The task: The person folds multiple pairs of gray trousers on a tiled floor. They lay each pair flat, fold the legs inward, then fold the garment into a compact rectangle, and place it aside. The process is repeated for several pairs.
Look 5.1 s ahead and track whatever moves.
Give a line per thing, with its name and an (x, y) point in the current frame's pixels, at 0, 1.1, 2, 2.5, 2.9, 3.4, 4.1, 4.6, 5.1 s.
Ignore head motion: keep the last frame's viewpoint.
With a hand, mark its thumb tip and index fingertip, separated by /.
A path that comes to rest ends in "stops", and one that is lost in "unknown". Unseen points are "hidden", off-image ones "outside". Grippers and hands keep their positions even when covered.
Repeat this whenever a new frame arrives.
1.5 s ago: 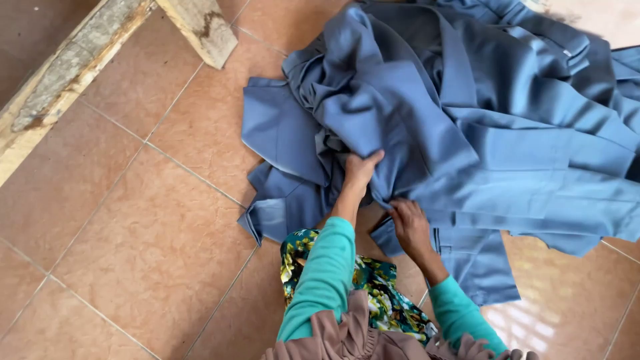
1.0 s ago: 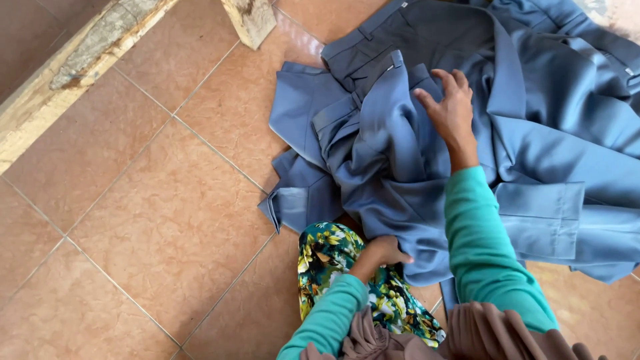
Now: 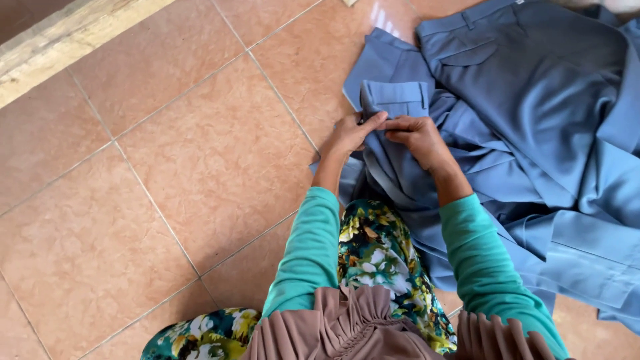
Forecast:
blue-gray trousers: (425, 205) (374, 193) (242, 221) (238, 229) (206, 239) (152, 245) (200, 235) (183, 250) (152, 272)
left hand: (388, 112)/(370, 115) (266, 168)/(268, 179) (134, 296)/(153, 302) (196, 251)/(217, 247) (134, 278)/(149, 257) (77, 321)/(90, 294) (192, 243)/(169, 239) (175, 256)/(153, 257) (207, 255)/(181, 246)
right hand: (387, 137)/(378, 123) (299, 203)/(292, 196) (232, 252)/(231, 249) (271, 251)/(264, 248) (303, 225)/(307, 223) (276, 206)/(283, 206) (349, 152)/(349, 131) (321, 196)/(335, 181) (275, 197)/(282, 175)

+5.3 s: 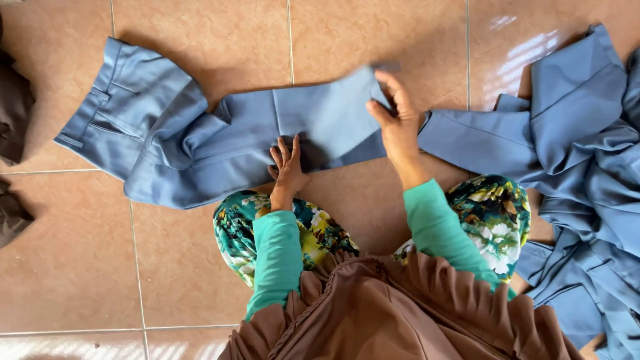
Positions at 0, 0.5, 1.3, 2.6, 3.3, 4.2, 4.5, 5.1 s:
left hand: (306, 179)/(294, 138) (282, 174)/(276, 145) (281, 171)/(278, 142) (279, 111)/(276, 100) (281, 103)/(276, 102) (355, 133)/(354, 112) (317, 119)/(303, 97) (337, 113)/(326, 92)
right hand: (368, 101)/(381, 75) (391, 135)/(412, 124) (383, 116)/(391, 119) (419, 127)/(444, 101) (418, 120)/(438, 103) (365, 131)/(370, 111) (387, 118)/(399, 99) (386, 124)/(402, 103)

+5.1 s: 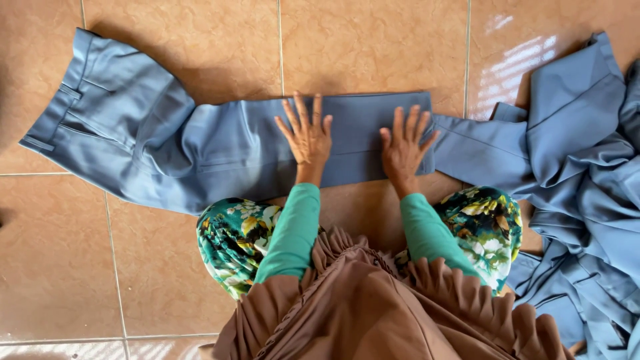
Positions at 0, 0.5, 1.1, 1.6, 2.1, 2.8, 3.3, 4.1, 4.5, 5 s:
blue-gray trousers: (232, 150) (232, 150) (242, 149) (328, 150) (294, 139) (288, 134) (290, 138) stops
left hand: (330, 115)/(319, 93) (330, 135)/(320, 114) (325, 158)/(307, 141) (412, 166)/(404, 144) (344, 143)/(354, 141) (298, 162)/(285, 150) (307, 172)/(285, 153) (365, 151)/(369, 131) (333, 127)/(327, 106) (336, 151)/(332, 131)
right hand: (381, 129)/(398, 108) (408, 133)/(429, 115) (407, 134)/(423, 122) (541, 150)/(532, 131) (372, 146)/(381, 131) (417, 143)/(427, 140) (425, 145)/(440, 134) (368, 146)/(375, 127) (406, 126)/(424, 108) (404, 151)/(416, 132)

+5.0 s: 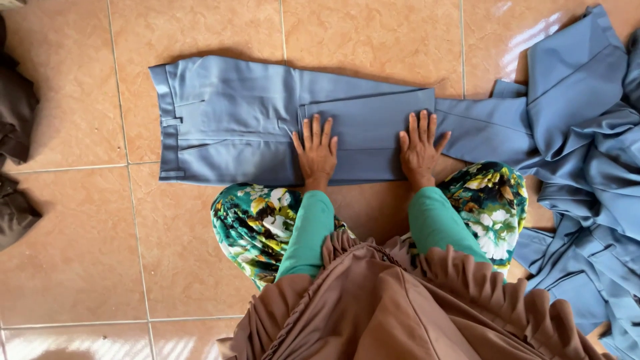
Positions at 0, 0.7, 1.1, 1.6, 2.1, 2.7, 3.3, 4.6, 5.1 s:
blue-gray trousers: (295, 122) (295, 122) (295, 122) (299, 128) (415, 121) (359, 117) (348, 116) stops
left hand: (335, 136)/(330, 117) (343, 149)/(325, 132) (341, 159)/(325, 143) (339, 160)/(317, 150) (435, 176)/(439, 157) (331, 127)/(330, 136) (293, 147)/(286, 148) (346, 133)/(339, 113) (351, 135)/(347, 114)
right hand: (402, 132)/(413, 113) (394, 143)/(405, 124) (403, 145)/(411, 127) (428, 137)/(434, 118) (485, 136)/(490, 101) (325, 145)/(337, 118) (390, 144)/(387, 131) (350, 128)/(356, 109) (354, 130)/(357, 113)

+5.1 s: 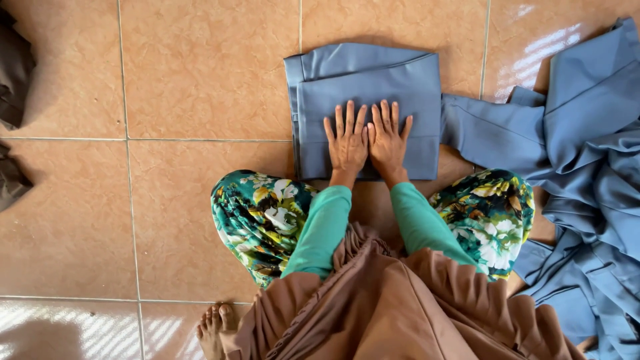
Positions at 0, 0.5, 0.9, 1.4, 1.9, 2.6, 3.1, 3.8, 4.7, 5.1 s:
blue-gray trousers: (366, 110) (366, 110) (366, 110) (370, 106) (368, 106) (364, 107) (363, 114) (320, 123) (356, 109) (356, 109)
left hand: (366, 128)/(364, 106) (367, 139)/(365, 117) (314, 121)/(299, 112) (333, 102)/(328, 104) (316, 136)/(297, 120) (314, 127)/(299, 111) (319, 143)/(293, 134) (321, 101)/(290, 81) (316, 172)/(277, 168) (373, 139)/(368, 114)
right hand: (369, 123)/(374, 105) (370, 137)/(374, 118) (401, 131)/(412, 112) (393, 132)/(403, 112) (390, 136)/(400, 116) (403, 134)/(414, 114) (367, 189)/(389, 138) (362, 169)/(368, 147) (401, 143)/(416, 134) (380, 124)/(389, 103)

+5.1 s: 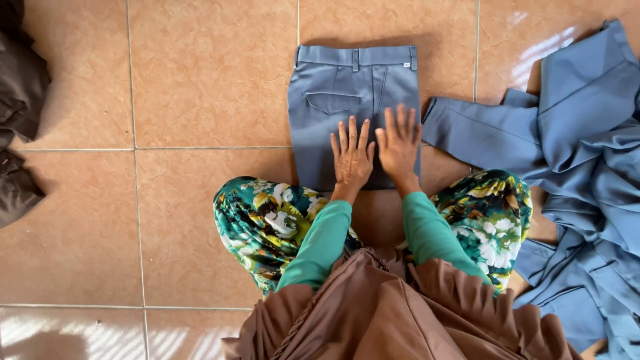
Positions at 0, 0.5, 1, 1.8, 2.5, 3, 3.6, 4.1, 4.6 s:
blue-gray trousers: (354, 115) (354, 115) (354, 115) (354, 115) (367, 113) (263, 105) (163, 193) (149, 202) (149, 202)
left hand: (372, 143)/(367, 119) (348, 129)/(345, 108) (327, 116)/(311, 95) (307, 113)/(285, 99) (332, 124)/(318, 129) (225, 96)/(200, 98) (135, 209)/(119, 213) (144, 193)/(105, 196) (190, 177)/(167, 179)
right hand: (379, 128)/(387, 108) (373, 130)/(382, 108) (371, 130)/(381, 107) (391, 99)/(392, 86) (397, 112)/(414, 104) (288, 87)/(301, 80) (204, 199)/(219, 185) (181, 180)/(168, 148) (185, 175)/(180, 149)

